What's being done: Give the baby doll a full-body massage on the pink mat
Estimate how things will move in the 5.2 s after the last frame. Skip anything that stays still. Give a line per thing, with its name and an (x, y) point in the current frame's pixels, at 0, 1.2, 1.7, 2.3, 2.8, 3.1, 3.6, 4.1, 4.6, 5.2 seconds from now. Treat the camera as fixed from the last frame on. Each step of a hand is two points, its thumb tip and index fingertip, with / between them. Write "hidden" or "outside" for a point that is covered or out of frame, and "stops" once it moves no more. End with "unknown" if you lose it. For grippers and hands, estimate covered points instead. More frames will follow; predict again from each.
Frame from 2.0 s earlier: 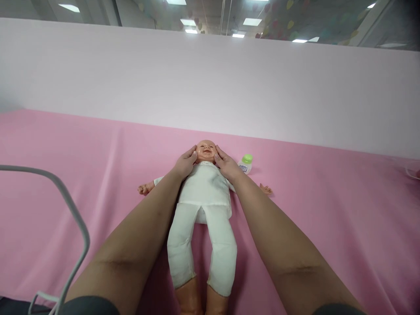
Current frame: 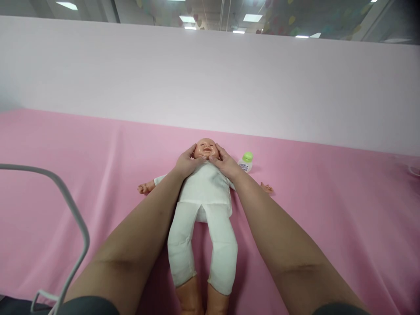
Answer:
right hand: (209, 156)/(215, 143) (216, 150)/(216, 144) (216, 149)/(215, 143) (231, 151)/(225, 145) (248, 165)/(240, 150) (245, 163)/(237, 151) (212, 169)/(205, 155) (182, 204)/(189, 167) (171, 218)/(180, 175) (176, 206)/(179, 178)

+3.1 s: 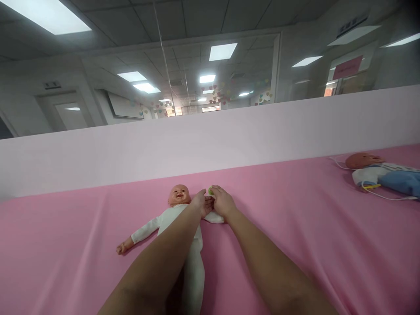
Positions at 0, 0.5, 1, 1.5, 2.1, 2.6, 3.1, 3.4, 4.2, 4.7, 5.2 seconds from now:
baby doll in white outfit: (182, 230) (182, 230) (182, 230) (182, 230) (182, 230) (182, 230) (182, 230) (182, 230) (182, 230) (179, 238) (181, 236)
left hand: (207, 190)/(214, 196) (179, 190)/(189, 192) (164, 203)/(181, 201) (154, 203)/(175, 197) (144, 204)/(170, 200) (149, 202)/(176, 198) (150, 202)/(175, 197) (151, 201)/(175, 199) (155, 201)/(177, 198) (173, 215)/(174, 210) (174, 211)/(180, 213)
right hand: (216, 198)/(209, 189) (181, 212)/(176, 202) (156, 251)/(163, 215) (144, 266)/(154, 224) (149, 253)/(155, 228) (155, 244)/(167, 213) (140, 263)/(157, 221) (149, 252)/(164, 214) (153, 251)/(162, 216) (173, 254)/(167, 258) (176, 246)/(170, 231)

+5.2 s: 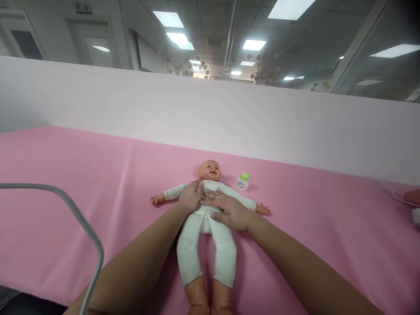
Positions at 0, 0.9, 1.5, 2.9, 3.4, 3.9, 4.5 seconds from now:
baby doll in white outfit: (208, 208) (210, 210) (209, 209) (207, 209) (209, 210) (205, 213) (204, 219)
left hand: (204, 183)/(205, 185) (216, 218)/(210, 200) (216, 196)/(215, 187) (196, 197)/(197, 187) (212, 235)/(225, 216) (206, 194)/(210, 186) (203, 200)/(203, 189)
right hand: (209, 217)/(200, 200) (218, 197)/(218, 185) unknown

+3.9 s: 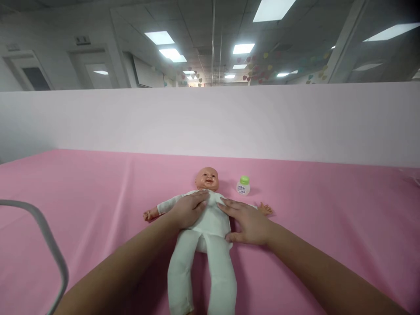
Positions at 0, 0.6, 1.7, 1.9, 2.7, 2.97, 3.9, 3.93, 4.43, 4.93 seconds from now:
baby doll in white outfit: (206, 225) (204, 232) (213, 231) (213, 232) (209, 232) (210, 234) (211, 233) (212, 233) (212, 229) (211, 220)
left hand: (205, 204)/(209, 195) (203, 211)/(203, 199) (221, 248)/(232, 225) (213, 228)/(219, 208) (203, 211)/(202, 197) (205, 213)/(205, 198) (165, 212)/(171, 207) (163, 211)/(169, 207) (173, 201)/(165, 202) (167, 193)/(163, 190)
right hand: (226, 245)/(218, 205) (215, 264)/(202, 222) (225, 222)/(222, 200) (224, 225)/(221, 202) (214, 268)/(198, 238) (216, 235)/(209, 208) (259, 227)/(265, 225) (262, 228)/(267, 225) (259, 214)/(271, 212) (270, 203)/(274, 198)

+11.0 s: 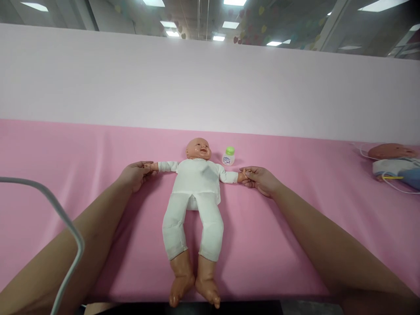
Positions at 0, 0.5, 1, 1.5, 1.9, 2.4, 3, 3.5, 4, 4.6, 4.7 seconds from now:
left hand: (154, 169)/(154, 164) (154, 164)/(154, 166) (155, 168)/(153, 162) (151, 169)/(152, 170) (153, 171)/(151, 172) (147, 177)/(141, 177) (150, 173)/(142, 171) (157, 160)/(153, 163) (158, 160)/(156, 161) (182, 180)/(190, 176) (181, 180)/(191, 176)
right hand: (243, 172)/(241, 172) (240, 171)/(246, 176) (243, 168)/(243, 167) (246, 172)/(246, 170) (244, 172)/(246, 168) (246, 168)/(250, 162) (243, 165)/(247, 167) (240, 171)/(242, 171) unknown

